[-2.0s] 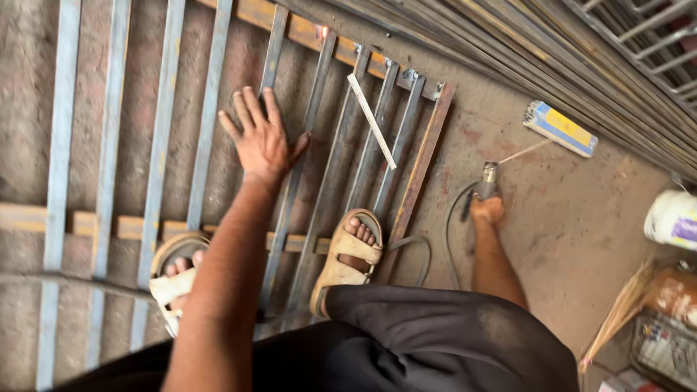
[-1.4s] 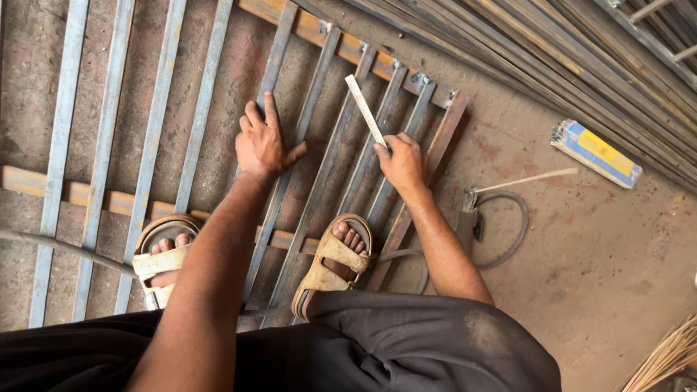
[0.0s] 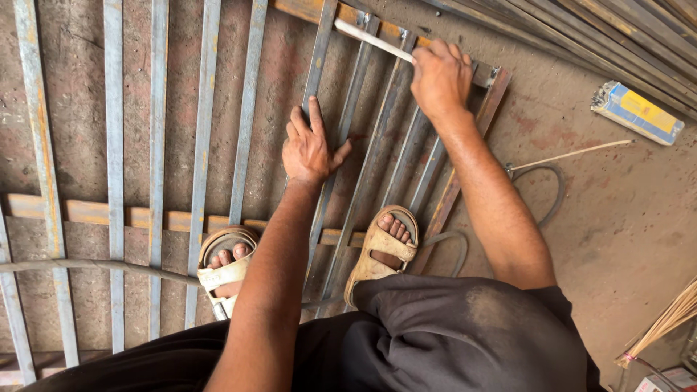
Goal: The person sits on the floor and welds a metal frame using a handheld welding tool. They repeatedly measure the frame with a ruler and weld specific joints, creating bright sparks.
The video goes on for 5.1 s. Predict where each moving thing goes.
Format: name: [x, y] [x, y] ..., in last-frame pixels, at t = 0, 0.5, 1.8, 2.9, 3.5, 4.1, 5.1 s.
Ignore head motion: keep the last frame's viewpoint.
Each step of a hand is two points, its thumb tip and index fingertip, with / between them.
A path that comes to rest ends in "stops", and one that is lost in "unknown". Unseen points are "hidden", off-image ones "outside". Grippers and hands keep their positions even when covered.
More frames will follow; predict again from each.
white ruler strip: [390, 48] [387, 52] [390, 54] [403, 111] stops
welding electrode holder with rod: [509, 173] [509, 173] [509, 173] [538, 180] [335, 158] [302, 146] [283, 149]
blue-grey flat steel bar: [314, 78] [315, 80] [318, 83] [320, 84] [332, 82] [342, 85] [345, 85]
left hand: [352, 144]/[308, 90] [350, 145]/[305, 91] [352, 145]/[309, 90] [348, 151]/[310, 101] [367, 145]/[336, 97] [373, 149]/[345, 101] [372, 148]/[345, 101]
right hand: [406, 47]/[404, 44] [410, 59]/[404, 53] [411, 57]/[409, 56] [520, 175]/[549, 177] [391, 191]/[398, 165] [360, 177]/[383, 165] [354, 178]/[381, 166]

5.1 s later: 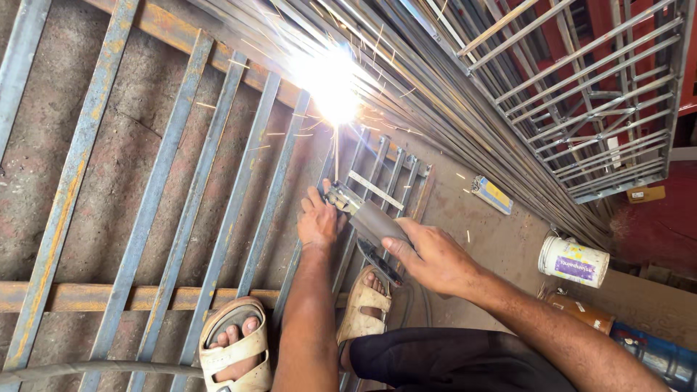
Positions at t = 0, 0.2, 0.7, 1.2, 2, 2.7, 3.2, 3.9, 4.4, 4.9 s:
white ruler strip: [376, 191] [376, 191] [376, 191] [376, 191] [376, 191] [376, 191] [321, 180] [360, 184] [447, 199] [335, 135]
welding electrode holder with rod: [374, 222] [368, 222] [357, 219] [348, 216] [398, 182] [436, 246] [448, 241] stops
blue-grey flat steel bar: [328, 169] [326, 169] [323, 170] [316, 168] [288, 157] [274, 157] [335, 189] stops
blue-grey flat steel bar: [282, 166] [282, 166] [282, 166] [282, 166] [282, 166] [282, 166] [282, 166] [226, 156] [244, 165] [267, 172]
left hand: [343, 218]/[323, 180] [342, 217]/[321, 179] [336, 218]/[322, 195] [334, 218]/[313, 180] [314, 211]/[289, 168] [271, 210]/[238, 152] unknown
right hand: [387, 241]/[393, 232] [378, 240]/[385, 231] [369, 238]/[374, 228] [360, 234]/[364, 230] [407, 207]/[419, 185] [420, 250]/[435, 256] [360, 193]/[365, 186] [373, 210]/[376, 201] [456, 207]/[460, 199] [346, 143]/[352, 135]

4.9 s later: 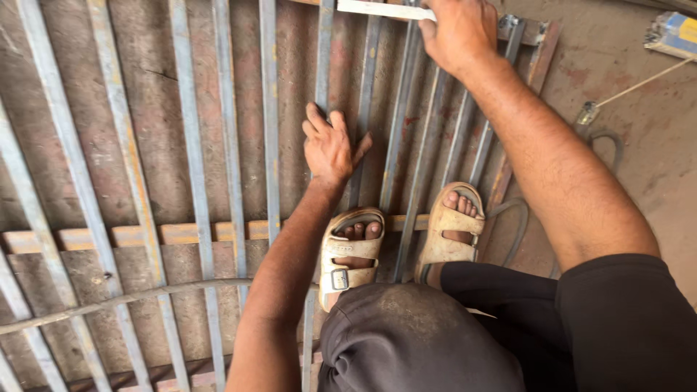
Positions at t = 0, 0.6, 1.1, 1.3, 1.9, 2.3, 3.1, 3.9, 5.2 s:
white ruler strip: [401, 12] [392, 22] [393, 20] [407, 8] [389, 24] [390, 25] [392, 24] [403, 16] [408, 72]
welding electrode holder with rod: [580, 126] [580, 126] [580, 126] [580, 126] [580, 126] [580, 126] [580, 126] [580, 126] [602, 119]
right hand: [418, 20]/[424, 3] [402, 36]/[404, 23] [400, 38]/[407, 27] [407, 30]/[414, 25] [394, 29]/[397, 28] [397, 33]/[399, 30] [404, 32]/[405, 31] [409, 43]/[412, 40] [584, 108]/[595, 127]

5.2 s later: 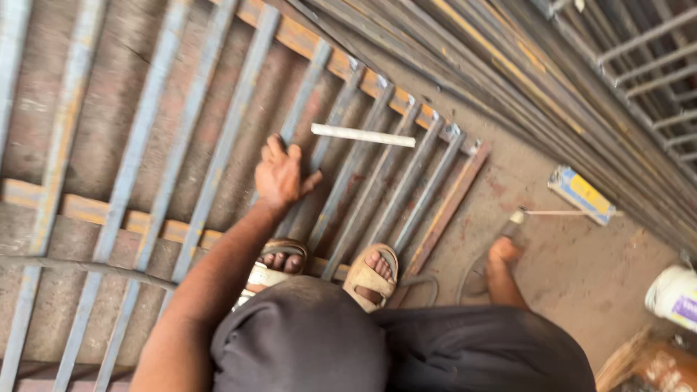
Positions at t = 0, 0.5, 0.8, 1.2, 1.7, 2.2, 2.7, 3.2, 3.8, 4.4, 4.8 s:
welding electrode holder with rod: [507, 232] [530, 161] [187, 218] [215, 195] [197, 196] [210, 188] [232, 171] [231, 167] [212, 164] [380, 161] [526, 202]
blue-grey flat steel bar: [291, 123] [308, 118] [314, 118] [318, 119] [319, 117] [318, 121] [320, 125] [321, 124] [322, 124] [315, 119] [303, 126]
left hand: [319, 178]/[294, 153] [340, 171]/[317, 149] [350, 168]/[325, 147] [352, 168]/[331, 146] [354, 168]/[331, 145] [353, 168]/[333, 145] [346, 166]/[337, 144] [341, 157]/[336, 144] [341, 159]/[337, 144] [348, 170]/[325, 150] [336, 167]/[311, 147]
right hand: [500, 219]/[505, 238] [559, 155]/[556, 130] [368, 185]/[384, 151] [352, 175]/[365, 155] [352, 174]/[371, 151] [346, 169]/[365, 148] [336, 158]/[369, 124] [336, 152]/[365, 122] [328, 147]/[343, 131] [438, 156]/[473, 116] [519, 211]/[555, 187]

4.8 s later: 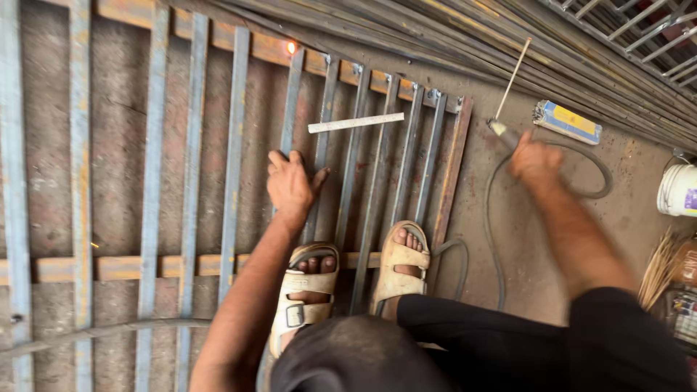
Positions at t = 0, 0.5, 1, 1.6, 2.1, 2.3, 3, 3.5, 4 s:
white ruler strip: [356, 122] [356, 122] [340, 124] [305, 88] [300, 94] [312, 94] [301, 87] [301, 95] [306, 97]
welding electrode holder with rod: [512, 139] [465, 168] stops
left hand: [328, 170]/[298, 160] [316, 175]/[284, 164] [290, 173]/[225, 129] [293, 177]/[239, 134] [295, 185]/[244, 145] [294, 187]/[245, 149] [289, 194]/[239, 155] stops
right hand: [508, 158]/[533, 125] [484, 142]/[497, 148] [359, 140]/[354, 122] [336, 104]/[333, 100] [324, 107]/[332, 105] [342, 113]/[345, 110] [319, 108]/[323, 108] [318, 116]/[327, 117] [323, 113]/[328, 112]

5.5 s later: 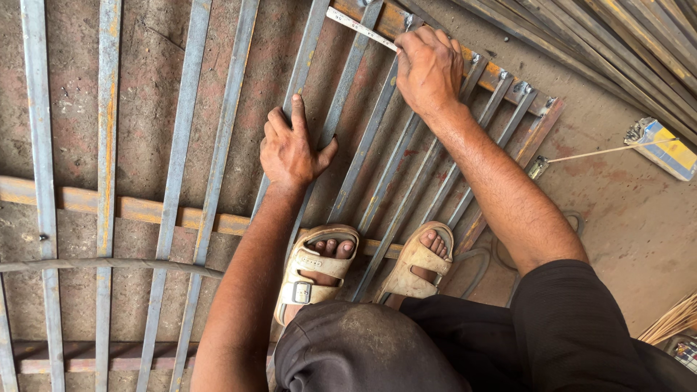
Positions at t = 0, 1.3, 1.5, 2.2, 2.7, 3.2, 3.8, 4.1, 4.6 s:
white ruler strip: [381, 40] [383, 37] [382, 41] [391, 116] stops
welding electrode holder with rod: [535, 172] [535, 172] [535, 172] [535, 172] [529, 198] [557, 204] outside [352, 90] [270, 181]
blue-grey flat steel bar: [298, 76] [296, 75] [291, 73] [242, 67] [239, 82] [257, 85] [302, 59] [317, 48] [332, 19]
left hand: [333, 146]/[293, 94] [331, 142]/[291, 92] [327, 142]/[286, 92] [281, 137]/[236, 93] [280, 150]/[235, 104] [298, 149]/[253, 104] [336, 131]/[297, 77] [336, 123]/[310, 67] [338, 100]/[323, 85]
right hand: [400, 48]/[399, 44] [395, 45]/[393, 38] [390, 50]/[389, 47] [515, 212]/[527, 208] [478, 204]/[490, 213] [527, 201]/[517, 208] outside [393, 108]/[385, 85] [324, 163]/[314, 139]

